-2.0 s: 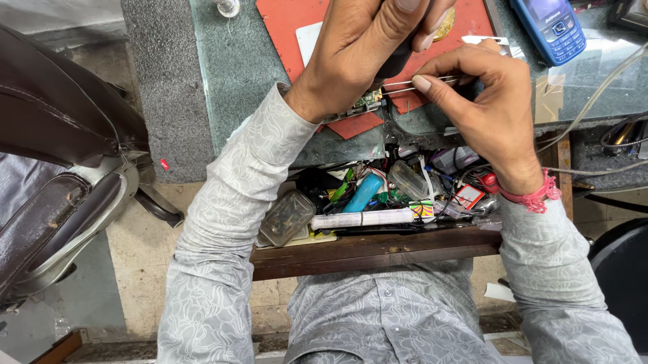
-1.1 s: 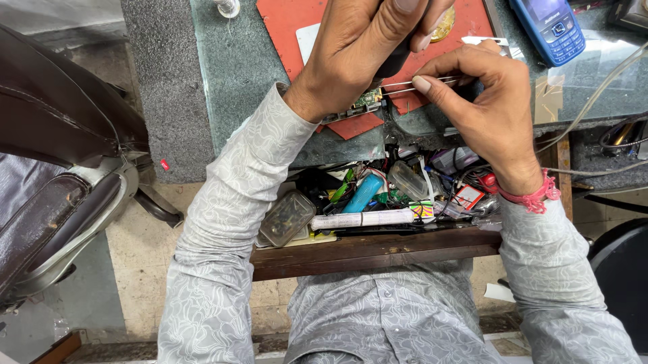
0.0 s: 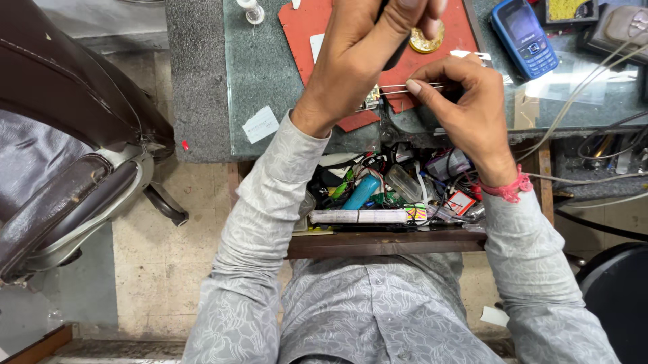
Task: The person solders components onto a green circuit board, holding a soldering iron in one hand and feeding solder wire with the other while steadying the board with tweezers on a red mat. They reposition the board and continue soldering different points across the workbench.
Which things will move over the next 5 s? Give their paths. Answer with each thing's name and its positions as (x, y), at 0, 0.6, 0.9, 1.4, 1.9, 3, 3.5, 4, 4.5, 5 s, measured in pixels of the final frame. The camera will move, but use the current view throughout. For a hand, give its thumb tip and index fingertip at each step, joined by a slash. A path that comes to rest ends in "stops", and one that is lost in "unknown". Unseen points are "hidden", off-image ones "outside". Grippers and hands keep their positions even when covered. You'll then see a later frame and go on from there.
black hot air gun handpiece: (399, 30) (403, 44) (409, 38) (428, 11) outside outside outside outside (426, 3) (421, 0)
metal tweezers: (413, 87) (415, 92) (416, 90) (419, 87) (422, 84) stops
left hand: outside/(433, 13) (416, 1)/(427, 34) outside/(438, 19) outside outside outside outside outside outside outside

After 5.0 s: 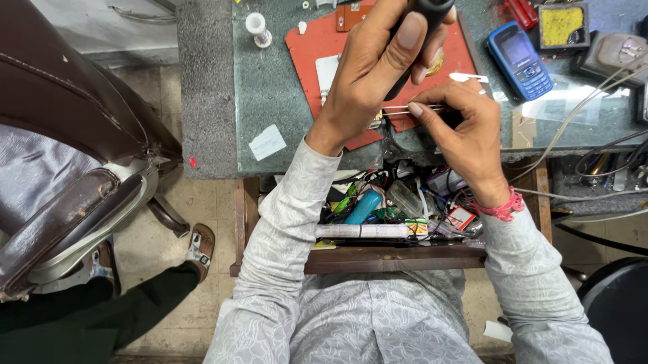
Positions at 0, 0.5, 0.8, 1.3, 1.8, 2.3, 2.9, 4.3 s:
black hot air gun handpiece: (414, 45) (416, 35) (418, 37) (420, 35) (414, 37) (404, 36) (408, 38) (408, 45)
left hand: (410, 27)/(442, 26) (414, 20)/(437, 26) (415, 23)/(442, 24) (413, 26)/(441, 21) (409, 22)/(438, 22) (402, 24)/(427, 20) (407, 30)/(430, 23) (400, 31)/(419, 45)

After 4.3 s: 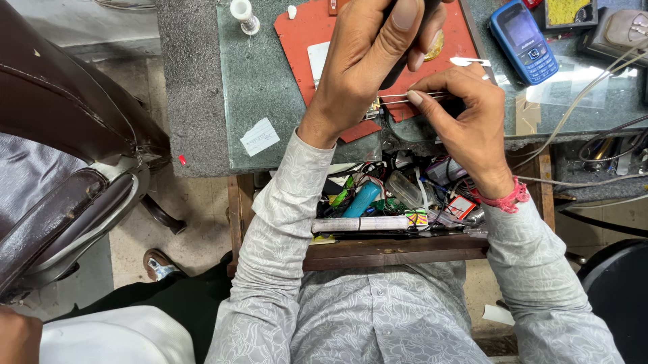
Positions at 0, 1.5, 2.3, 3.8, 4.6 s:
black hot air gun handpiece: (410, 28) (415, 22) (413, 17) outside outside
metal tweezers: (413, 97) (414, 96) (414, 94) (413, 78) (412, 83)
left hand: (401, 13)/(421, 29) (413, 6)/(433, 19) (408, 0)/(442, 0) outside outside
right hand: (413, 96)/(419, 93) (413, 94)/(416, 91) (414, 94)/(419, 91) (413, 78)/(417, 72) (412, 82)/(417, 76)

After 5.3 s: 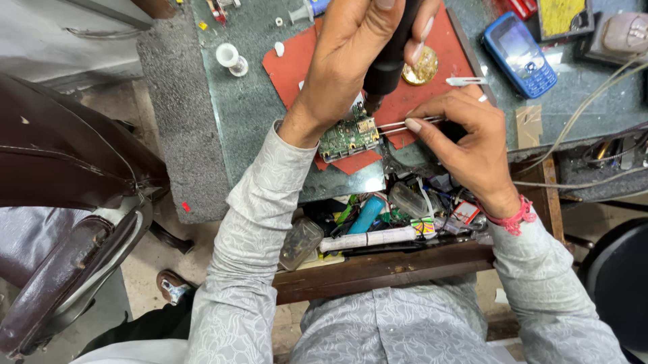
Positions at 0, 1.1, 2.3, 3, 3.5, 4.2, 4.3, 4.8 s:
left hand: outside/(407, 33) outside/(407, 23) outside outside outside/(408, 23) outside/(408, 29) stops

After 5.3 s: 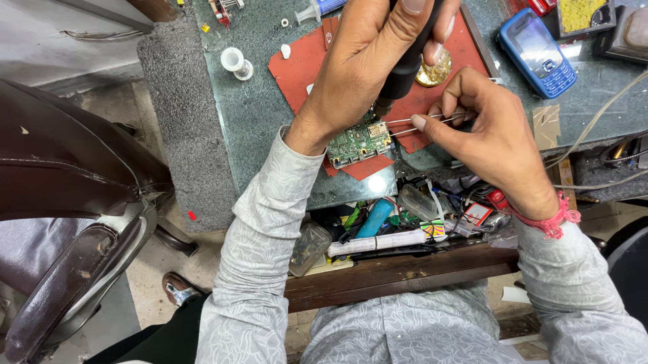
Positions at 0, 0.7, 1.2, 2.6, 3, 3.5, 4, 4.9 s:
black hot air gun handpiece: (414, 45) (415, 44) (415, 45) (415, 52) (413, 54) (413, 55) (412, 56) (407, 61)
left hand: outside/(431, 26) outside/(434, 22) outside/(433, 24) (420, 6)/(437, 37) (420, 12)/(439, 42) (420, 10)/(435, 45) (419, 10)/(431, 45) (415, 9)/(425, 53)

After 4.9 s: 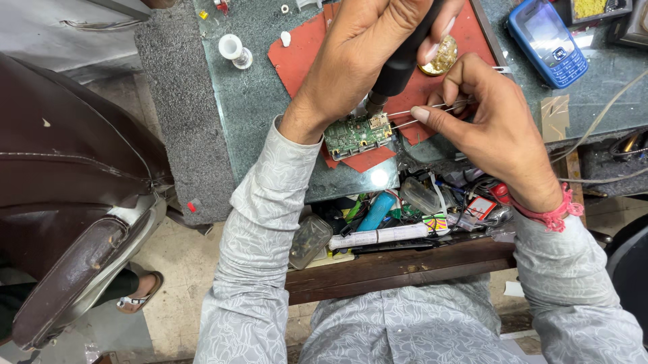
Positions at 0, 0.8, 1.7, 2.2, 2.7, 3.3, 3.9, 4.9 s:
metal tweezers: (425, 113) (426, 114) (429, 116) (429, 111) (424, 110) (424, 111) (424, 110) (455, 94)
left hand: outside/(429, 36) outside/(437, 26) stops
right hand: (418, 113)/(454, 104) (419, 113)/(455, 104) (428, 114)/(443, 103) (437, 115)/(429, 101) (429, 112)/(428, 102) (426, 112)/(429, 104) (427, 113)/(429, 104) (461, 96)/(460, 84)

